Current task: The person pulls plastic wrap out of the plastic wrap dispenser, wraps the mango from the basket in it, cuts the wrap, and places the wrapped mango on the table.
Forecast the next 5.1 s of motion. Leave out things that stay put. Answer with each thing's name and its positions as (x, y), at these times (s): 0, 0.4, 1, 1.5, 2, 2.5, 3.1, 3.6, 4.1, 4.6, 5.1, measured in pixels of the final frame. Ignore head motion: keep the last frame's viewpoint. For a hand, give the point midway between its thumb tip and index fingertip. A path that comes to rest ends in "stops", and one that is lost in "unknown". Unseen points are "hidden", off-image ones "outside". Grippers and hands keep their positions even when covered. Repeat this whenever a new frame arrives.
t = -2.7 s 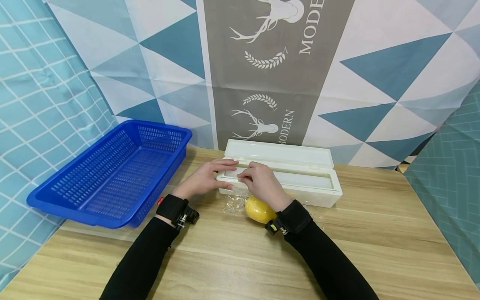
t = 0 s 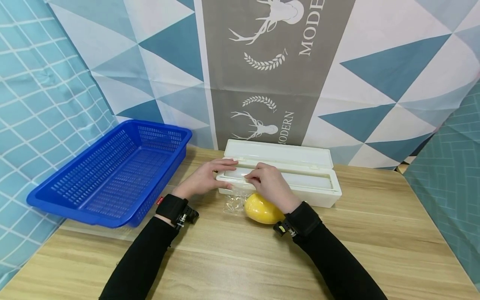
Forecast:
right hand: (242, 180) (244, 180) (246, 181) (249, 181) (251, 181) (252, 182) (256, 182) (259, 183) (263, 183) (267, 184) (269, 184)

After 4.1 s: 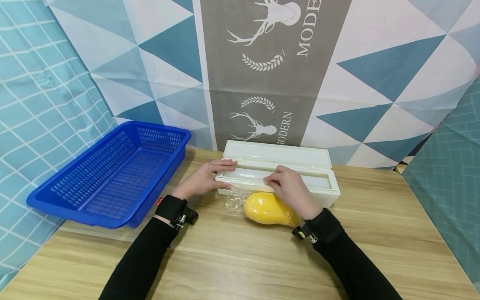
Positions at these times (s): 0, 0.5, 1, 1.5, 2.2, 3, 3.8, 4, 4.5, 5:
right hand: (262, 183) (265, 184) (268, 184) (270, 185) (275, 185) (283, 186) (291, 187) (295, 188) (301, 188) (306, 189)

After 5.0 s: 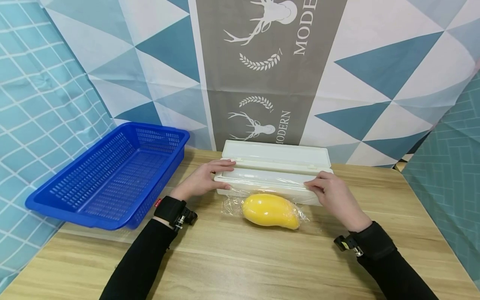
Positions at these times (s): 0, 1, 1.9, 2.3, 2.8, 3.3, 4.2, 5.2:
yellow mango: (270, 211) (270, 211) (270, 211) (270, 211) (272, 207) (272, 208) (272, 218) (286, 208)
clear plastic wrap sheet: (271, 203) (271, 203) (271, 203) (271, 203) (273, 206) (273, 207) (273, 217) (286, 208)
right hand: (305, 188) (326, 191) (330, 192) (324, 190) (291, 200) (287, 206) (287, 233) (288, 208)

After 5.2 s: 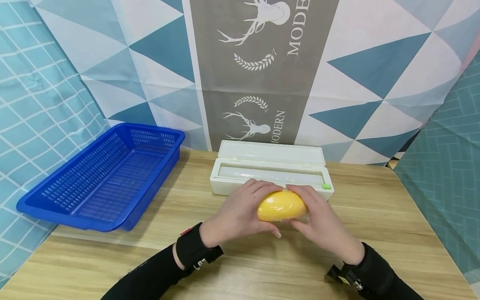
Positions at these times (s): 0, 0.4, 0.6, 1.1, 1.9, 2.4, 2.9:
yellow mango: (281, 207) (280, 204) (278, 203) (276, 208) (282, 220) (282, 214) (273, 222)
clear plastic wrap sheet: (281, 207) (281, 206) (280, 205) (277, 208) (282, 220) (284, 215) (275, 223)
left hand: (278, 214) (275, 209) (273, 202) (259, 185) (272, 227) (271, 225) (262, 225)
right hand: (284, 207) (283, 207) (283, 206) (287, 198) (301, 200) (295, 199) (283, 216)

